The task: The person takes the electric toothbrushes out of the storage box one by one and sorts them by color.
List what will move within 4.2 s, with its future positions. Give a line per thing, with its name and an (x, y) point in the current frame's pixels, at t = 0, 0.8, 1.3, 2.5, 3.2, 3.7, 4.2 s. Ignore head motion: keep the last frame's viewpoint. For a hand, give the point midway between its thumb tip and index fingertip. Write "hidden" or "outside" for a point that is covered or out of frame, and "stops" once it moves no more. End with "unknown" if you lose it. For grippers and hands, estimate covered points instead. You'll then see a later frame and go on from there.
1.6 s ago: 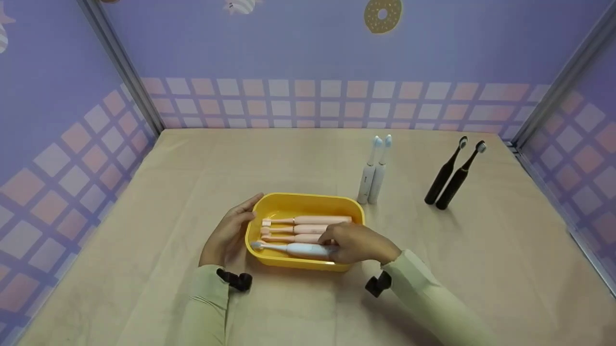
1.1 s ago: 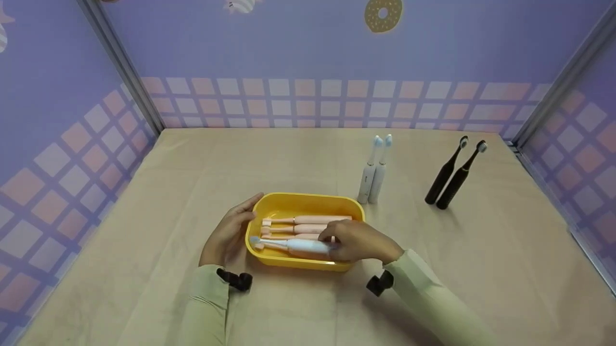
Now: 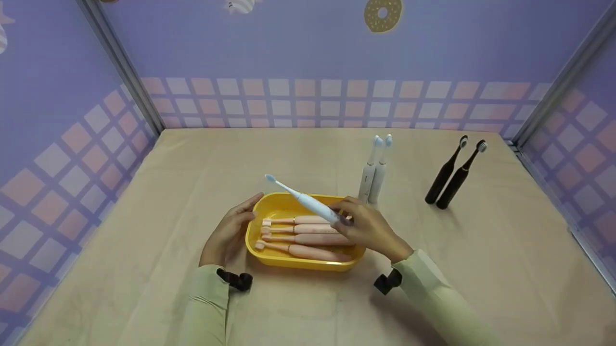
white electric toothbrush: (309, 202) (349, 172) (374, 168) (395, 172) stops
right hand: (327, 214) (352, 188) (372, 181) (387, 181) stops

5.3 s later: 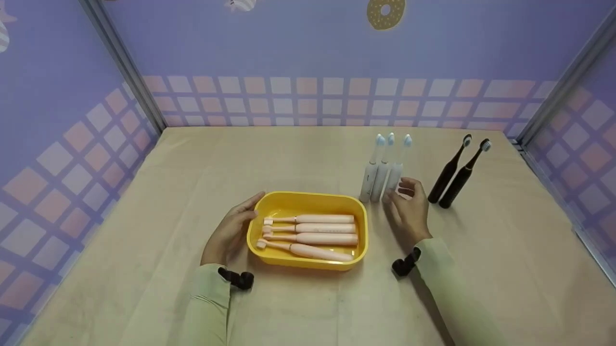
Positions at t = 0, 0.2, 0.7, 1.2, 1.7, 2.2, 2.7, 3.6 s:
right hand: (391, 182) (391, 181) (392, 178) (380, 176) (361, 176) (337, 179) (320, 187) (312, 202)

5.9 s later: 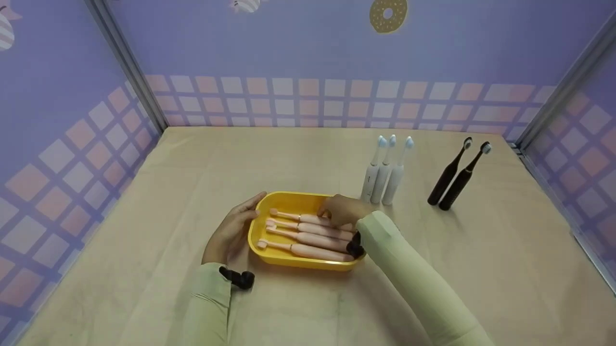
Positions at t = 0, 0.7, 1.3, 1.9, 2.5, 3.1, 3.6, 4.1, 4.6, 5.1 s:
pink electric toothbrush: hidden (313, 221) (312, 220) (311, 216) (309, 211) (311, 205) (319, 198) (330, 194) (355, 184) (377, 186)

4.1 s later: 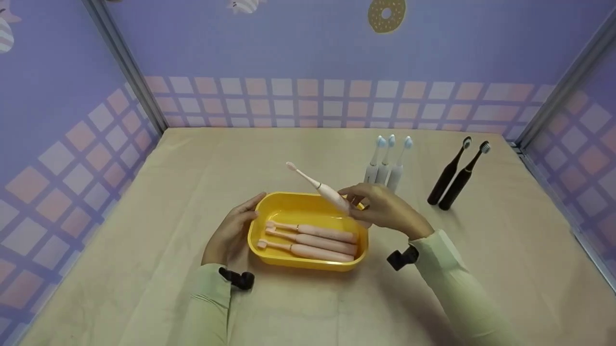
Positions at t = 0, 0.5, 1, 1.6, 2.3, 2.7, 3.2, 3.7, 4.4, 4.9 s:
pink electric toothbrush: (329, 194) (354, 184) (376, 186) (389, 197) (393, 205) (395, 207) (400, 209) stops
right hand: (340, 200) (358, 194) (376, 198) (384, 206) (388, 213) stops

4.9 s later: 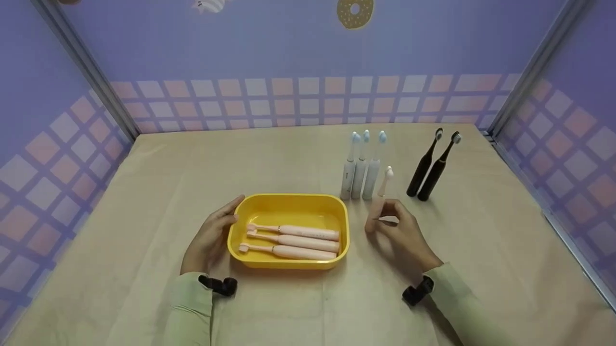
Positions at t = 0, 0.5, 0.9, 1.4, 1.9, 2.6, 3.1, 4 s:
right hand: (370, 209) (381, 201) (387, 201) (377, 207) (353, 212) (327, 212) (315, 215) (307, 220)

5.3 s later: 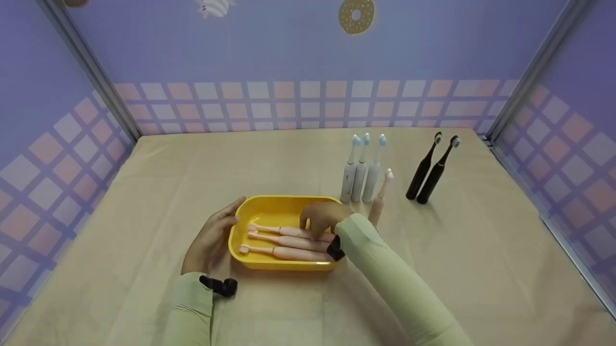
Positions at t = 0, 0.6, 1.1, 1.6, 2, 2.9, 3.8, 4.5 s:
pink electric toothbrush: (293, 232) (293, 232) (293, 232) (294, 232) (292, 230) (290, 223) (300, 216) (310, 213)

